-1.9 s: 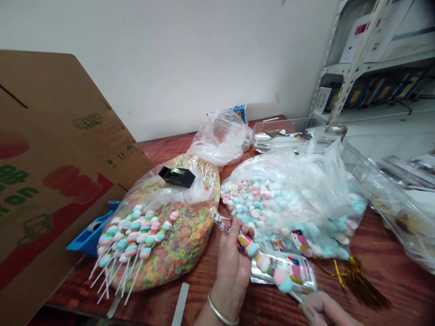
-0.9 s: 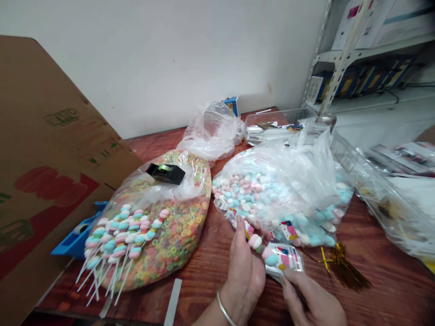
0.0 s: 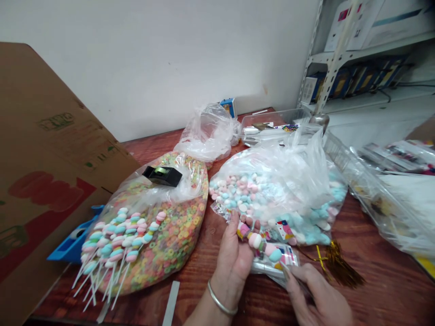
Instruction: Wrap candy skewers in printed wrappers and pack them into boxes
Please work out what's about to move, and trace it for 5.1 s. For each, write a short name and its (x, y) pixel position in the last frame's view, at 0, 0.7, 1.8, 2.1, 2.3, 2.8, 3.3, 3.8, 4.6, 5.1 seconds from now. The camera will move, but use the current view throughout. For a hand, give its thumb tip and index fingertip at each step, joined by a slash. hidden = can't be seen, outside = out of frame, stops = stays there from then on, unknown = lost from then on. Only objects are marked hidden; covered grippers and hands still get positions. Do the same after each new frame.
pastel marshmallow skewer: (262, 246) (260, 243) (264, 235) (263, 240) (264, 239) (264, 237) (263, 240) (266, 233) (263, 224) (267, 223)
printed clear wrapper: (233, 223) (244, 225) (253, 216) (249, 220) (249, 220) (252, 220) (254, 223) (257, 220) (265, 224) (269, 224)
left hand: (235, 211)/(238, 214) (243, 213)/(250, 219) (255, 213)/(262, 218) (248, 210)/(252, 212) (245, 209)/(253, 215) (247, 210)/(256, 215) (251, 209)/(257, 215) (254, 209)/(258, 207) (279, 232)/(289, 231) (283, 240)/(287, 237)
right hand: (287, 280)/(283, 274) (283, 264)/(280, 281) (284, 266)/(277, 265) (286, 258)/(279, 275) (285, 260)/(278, 278) (285, 270)/(279, 269) (284, 277)/(275, 269) (289, 266)/(282, 268) (290, 246)/(276, 233) (290, 248)/(284, 260)

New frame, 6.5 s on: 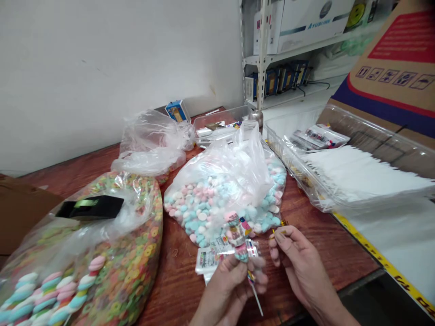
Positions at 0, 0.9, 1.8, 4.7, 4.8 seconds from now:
pastel marshmallow skewer: (239, 243) (252, 230) (243, 225) hidden hidden
printed clear wrapper: (239, 243) (250, 231) (243, 227) hidden hidden
gold twist tie: (277, 231) (236, 237) (242, 239) hidden hidden
printed clear wrapper: (243, 227) hidden hidden (234, 237) (230, 236)
left hand: (248, 260)/(252, 263) (232, 248)/(241, 249) (240, 240)/(245, 246) unknown
right hand: (277, 237)/(275, 244) (242, 256)/(242, 262) (247, 244)/(244, 246) (240, 230)/(242, 233) (235, 236)/(237, 242)

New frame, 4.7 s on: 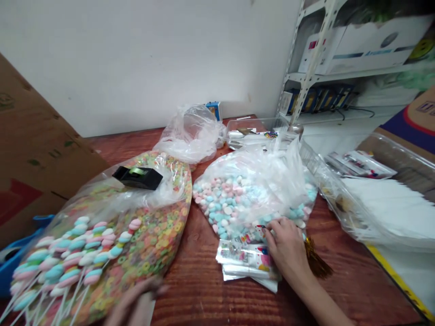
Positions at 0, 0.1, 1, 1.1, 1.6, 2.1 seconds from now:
printed clear wrapper: (256, 235) (254, 233) (251, 244) (249, 241) (246, 240) (239, 248)
right hand: (266, 229)/(267, 233) (264, 233)/(264, 239) (276, 238)/(273, 262) (285, 241)/(271, 245) (262, 253)/(254, 245) (254, 263)/(244, 259)

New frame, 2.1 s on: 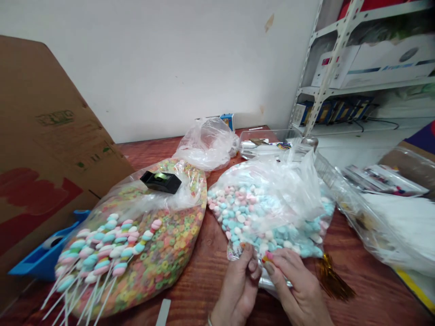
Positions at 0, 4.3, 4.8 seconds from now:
printed clear wrapper: (254, 254) (232, 238) (237, 238)
left hand: (250, 244)/(249, 255) (235, 229)/(235, 231) (240, 229)/(244, 234)

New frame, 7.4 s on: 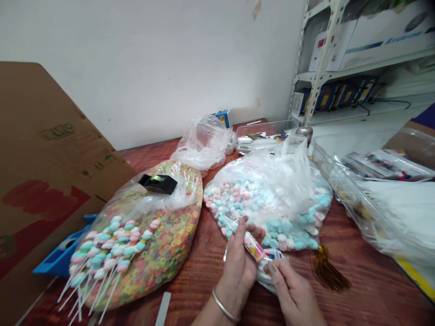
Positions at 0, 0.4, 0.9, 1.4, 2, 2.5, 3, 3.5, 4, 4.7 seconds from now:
printed clear wrapper: (248, 240) (251, 233) (258, 226) (261, 232) (264, 232) (274, 248) (260, 231) (257, 226) (277, 232) (288, 232)
pastel marshmallow skewer: (251, 244) (251, 233) (257, 224) (261, 232) (264, 232) (274, 248) (260, 231) (257, 226) (278, 231) (289, 230)
gold twist tie: hidden hidden hidden hidden hidden hidden hidden (324, 238) (339, 240) (281, 242)
left hand: (247, 223)/(252, 224) (254, 230)/(261, 229) (270, 243)/(272, 237) (281, 252)/(281, 254) (278, 249)/(282, 249) (289, 266)/(291, 266) (269, 248)/(269, 247) (267, 243)/(267, 244) (270, 245)/(273, 253) (271, 244)/(276, 238)
right hand: (270, 270)/(263, 277) (268, 260)/(262, 265) (275, 253)/(263, 252) (285, 251)/(280, 242) (284, 259)/(276, 259) (283, 270)/(279, 291) (323, 259)/(322, 254) (331, 247)/(327, 250) (345, 240)/(338, 245) (291, 247)/(286, 247)

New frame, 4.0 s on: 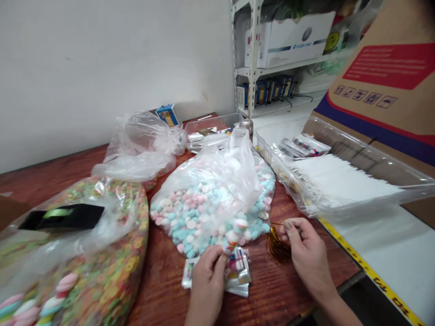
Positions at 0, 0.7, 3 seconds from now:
pastel marshmallow skewer: (234, 235) (243, 233) hidden
gold twist tie: (283, 225) (236, 249) hidden
left hand: (228, 255)/(232, 261) (227, 256)/(231, 246) outside
right hand: (287, 224)/(283, 230) (245, 251)/(242, 252) unknown

